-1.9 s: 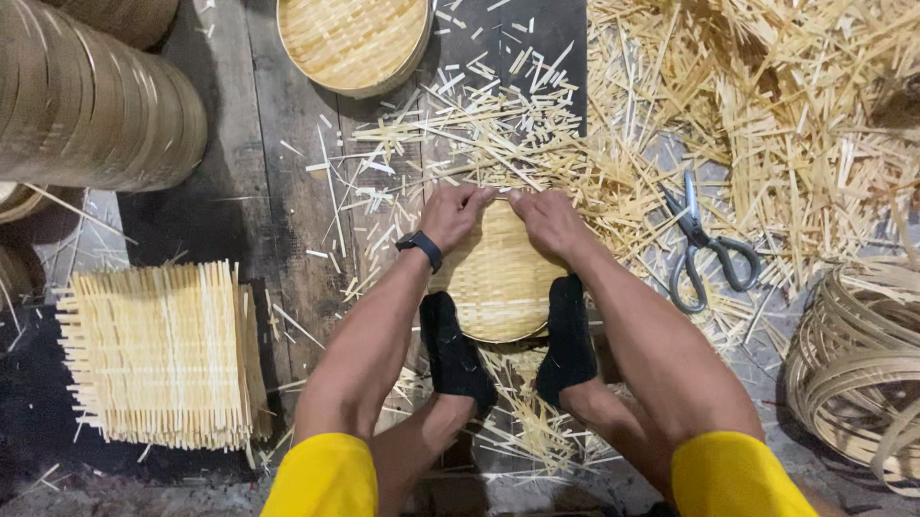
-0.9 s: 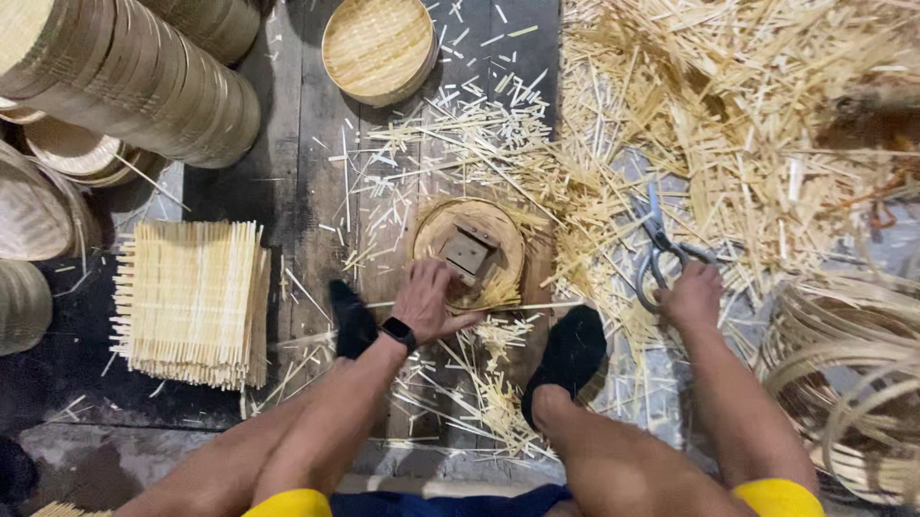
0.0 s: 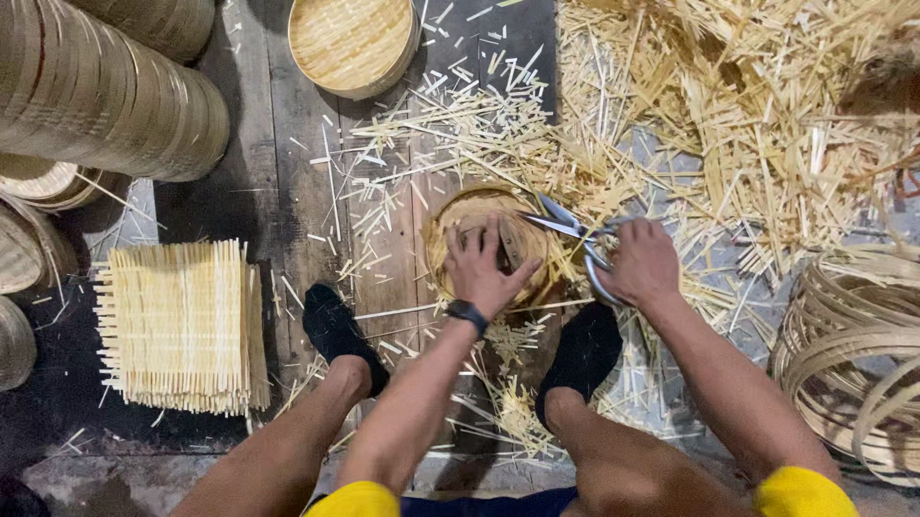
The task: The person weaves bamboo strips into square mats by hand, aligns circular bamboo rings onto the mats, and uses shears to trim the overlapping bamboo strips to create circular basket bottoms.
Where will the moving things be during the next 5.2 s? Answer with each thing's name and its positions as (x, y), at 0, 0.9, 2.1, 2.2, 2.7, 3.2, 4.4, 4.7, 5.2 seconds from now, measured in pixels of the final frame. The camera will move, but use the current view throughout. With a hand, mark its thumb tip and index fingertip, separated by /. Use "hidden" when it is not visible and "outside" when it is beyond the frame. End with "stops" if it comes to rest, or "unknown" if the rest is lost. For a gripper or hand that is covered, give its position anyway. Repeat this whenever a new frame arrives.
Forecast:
large metal shears: (586, 237) (578, 228) (574, 224) (571, 225) (582, 232) (577, 227) (575, 229) (585, 227) (654, 194)
round woven bamboo tray: (489, 247) (500, 260) (497, 258) (502, 261) (497, 268) (495, 263) (502, 267) (495, 269) (502, 276)
round wooden mold with handle: (490, 248) (502, 261) (496, 259) (502, 262) (498, 268) (495, 264) (502, 269) (497, 269) (500, 277)
left hand: (535, 263)/(489, 209) (524, 297)/(529, 237) (522, 273)/(493, 215) (514, 282)/(502, 224) (529, 284)/(493, 222) (521, 292)/(521, 235) (518, 307)/(525, 240) (503, 309)/(526, 246) (490, 237)/(476, 208)
right hand: (582, 259)/(618, 233) (597, 238)/(615, 219) (580, 246)/(615, 224) (579, 240)/(616, 229) (594, 236)/(614, 230) (599, 229)/(614, 228) (609, 225)/(613, 215) (614, 228)/(625, 223) (659, 222)/(668, 218)

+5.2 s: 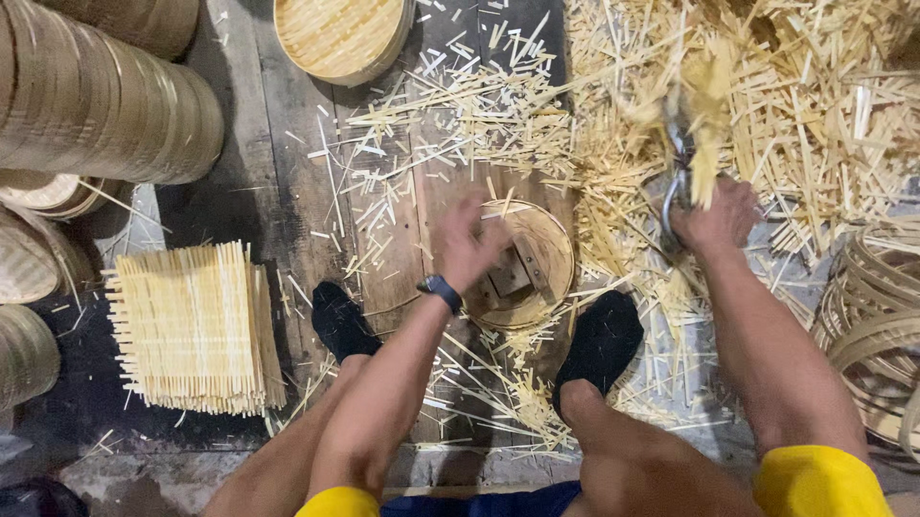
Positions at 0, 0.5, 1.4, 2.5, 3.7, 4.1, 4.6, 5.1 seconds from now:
large metal shears: (680, 165) (709, 183) stops
round woven bamboo tray: (515, 264) (529, 269) (531, 245) (521, 244) (419, 60) (342, 16) stops
round wooden mold with handle: (513, 266) (527, 272) (530, 242) (549, 260) (690, 281) (714, 301) (697, 300) (701, 301)
left hand: (500, 224)/(485, 192) (535, 207)/(519, 199) (474, 260)/(480, 259) (468, 231)/(478, 222) (424, 155)/(421, 130) (361, 90)/(368, 72) (362, 82)/(373, 61) (359, 83)/(373, 65)
right hand: (685, 198)/(696, 193) (577, 244)/(585, 250) (585, 269)/(584, 279) (546, 288)/(580, 230) (722, 301)/(723, 267) (742, 316)/(747, 294) (732, 321)/(743, 293) (735, 319)/(750, 295)

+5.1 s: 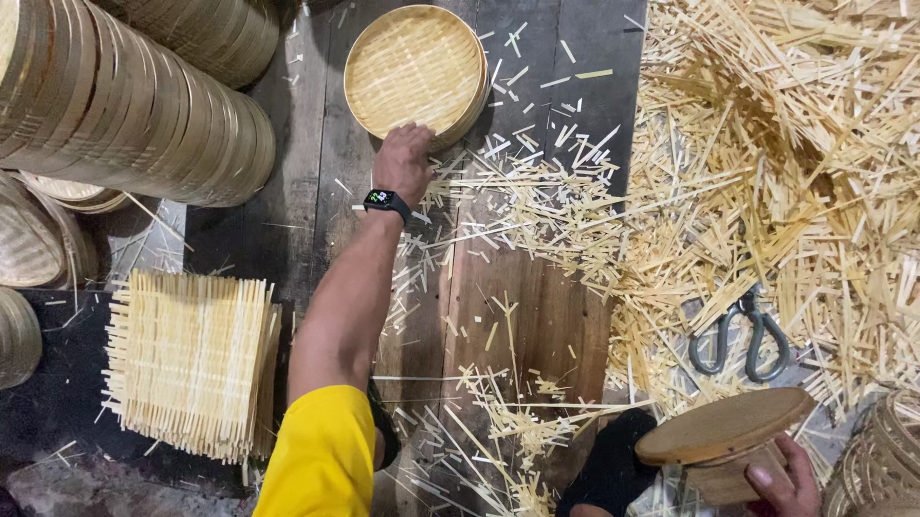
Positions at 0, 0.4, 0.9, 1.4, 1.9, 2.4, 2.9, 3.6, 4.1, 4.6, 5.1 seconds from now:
round woven bamboo tray: (414, 73) (414, 70) (411, 94) stops
round wooden mold with handle: (724, 434) (721, 431) (649, 365) (544, 349) (527, 348) hidden hidden hidden hidden hidden hidden
woven bamboo mat: (188, 363) (188, 363) (188, 363) (188, 363) (172, 386) (530, 361) (516, 340) (528, 351) stops
thin bamboo ring: hidden hidden hidden hidden hidden hidden hidden outside outside (651, 492) (574, 424)
left hand: (414, 147)/(432, 132) (417, 147)/(434, 135) (550, 299)/(541, 304) (395, 331)/(370, 293) (192, 380)/(201, 380) (513, 453)/(535, 437) (439, 346)/(433, 336) (398, 307)/(379, 291) (485, 373)/(479, 340) (505, 381)/(538, 408) (437, 324)/(465, 341)
right hand: (761, 464)/(773, 433) (756, 463)/(767, 427) (723, 392)/(676, 349) (605, 383)/(586, 379) (580, 411)/(569, 416) (592, 381)/(600, 366) (576, 371)/(595, 363) outside outside outside (742, 443)/(736, 462)

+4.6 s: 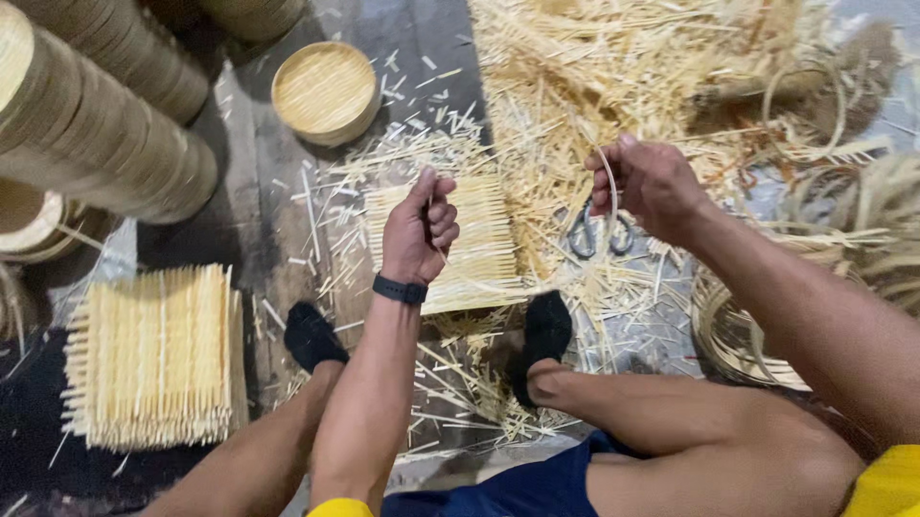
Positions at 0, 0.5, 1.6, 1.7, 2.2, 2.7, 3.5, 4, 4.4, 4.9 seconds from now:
thin bamboo ring: (520, 208) (472, 201) (451, 199) (449, 180) (460, 217) (443, 227) (451, 243) (451, 246) (455, 256) (453, 255)
left hand: (421, 173)/(447, 190) (372, 176)/(394, 189) (343, 184)/(384, 185) (340, 182)/(368, 189) (375, 181)/(383, 203) (364, 191)/(383, 208) (392, 255)/(387, 249) (397, 256)/(387, 253) (403, 263)/(397, 260) (401, 264)/(396, 264)
right hand: (621, 136)/(606, 164) (541, 135)/(552, 167) (508, 162)/(506, 157) (541, 152)/(515, 175) (536, 164)/(518, 197) (508, 200)/(507, 209) (503, 226)/(505, 217) (502, 229)/(505, 222) (504, 236)/(508, 233) (504, 240)/(510, 235)

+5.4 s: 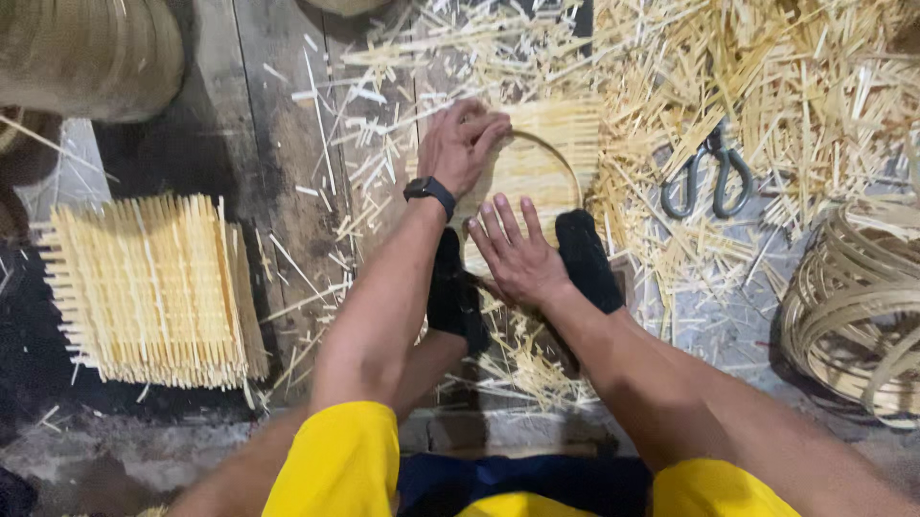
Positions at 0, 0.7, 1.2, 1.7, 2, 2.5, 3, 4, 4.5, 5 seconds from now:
large metal shears: (710, 158) (710, 158) (710, 158) (678, 174) (684, 202) (653, 237) (614, 207) (578, 174) (588, 182) (597, 184)
round wooden mold with handle: hidden hidden (506, 193) (480, 214) (481, 203) (497, 199) (493, 200) (511, 211) stops
woven bamboo mat: (515, 190) (499, 207) (501, 146) (480, 213) (476, 207) (491, 202) (490, 202) (502, 211) stops
thin bamboo ring: (515, 204) (500, 199) (503, 175) (488, 217) (483, 208) (497, 201) (494, 201) (510, 211) stops
left hand: (501, 127)/(502, 119) (504, 117)/(491, 132) (479, 158)/(480, 116) (500, 277)/(462, 212) (498, 215)/(490, 157) (504, 217)/(518, 167) (506, 226)/(505, 153) (526, 251)/(535, 193) (544, 233)/(511, 166) (525, 257)/(539, 184)
right hand: (478, 280)/(471, 218) (523, 115)/(540, 160) (794, 136)/(807, 169) (659, 220)/(708, 198) (680, 228)/(673, 222) (627, 262)/(628, 271) (601, 223)/(628, 241) (601, 198)/(628, 189) (609, 199)/(626, 192) (603, 197)/(635, 185)

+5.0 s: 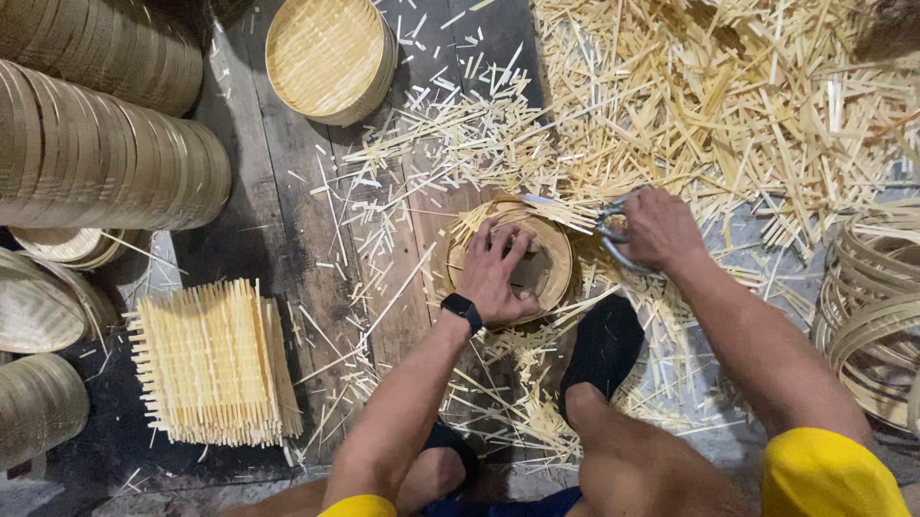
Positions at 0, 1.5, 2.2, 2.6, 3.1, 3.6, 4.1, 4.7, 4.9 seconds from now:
large metal shears: (598, 220) (600, 218) (594, 215) (591, 212) (674, 307) (712, 102) (650, 201) stops
round wooden mold with handle: (510, 261) (503, 257) (511, 257) (509, 263) (510, 263) (502, 272) (522, 280) stops
woven bamboo mat: (509, 261) (503, 257) (511, 257) (509, 263) (510, 263) (502, 274) (522, 280) stops
thin bamboo ring: (509, 261) (503, 257) (511, 257) (509, 263) (510, 263) (502, 274) (522, 280) stops
left hand: (527, 300)/(527, 233) (543, 278)/(516, 219) (526, 297)/(536, 232) (499, 317)/(545, 256) (520, 300)/(548, 249) (513, 261)/(509, 223) (526, 218)/(521, 215) (460, 259)/(455, 275) (466, 269)/(463, 267)
right hand: (599, 234)/(631, 217) (619, 233)/(633, 224) (607, 225)/(633, 222) (608, 222)/(635, 227) (673, 323)/(698, 326) (691, 116)/(732, 129) (566, 265)/(577, 261) (675, 210)/(664, 207) (596, 264)/(598, 259)

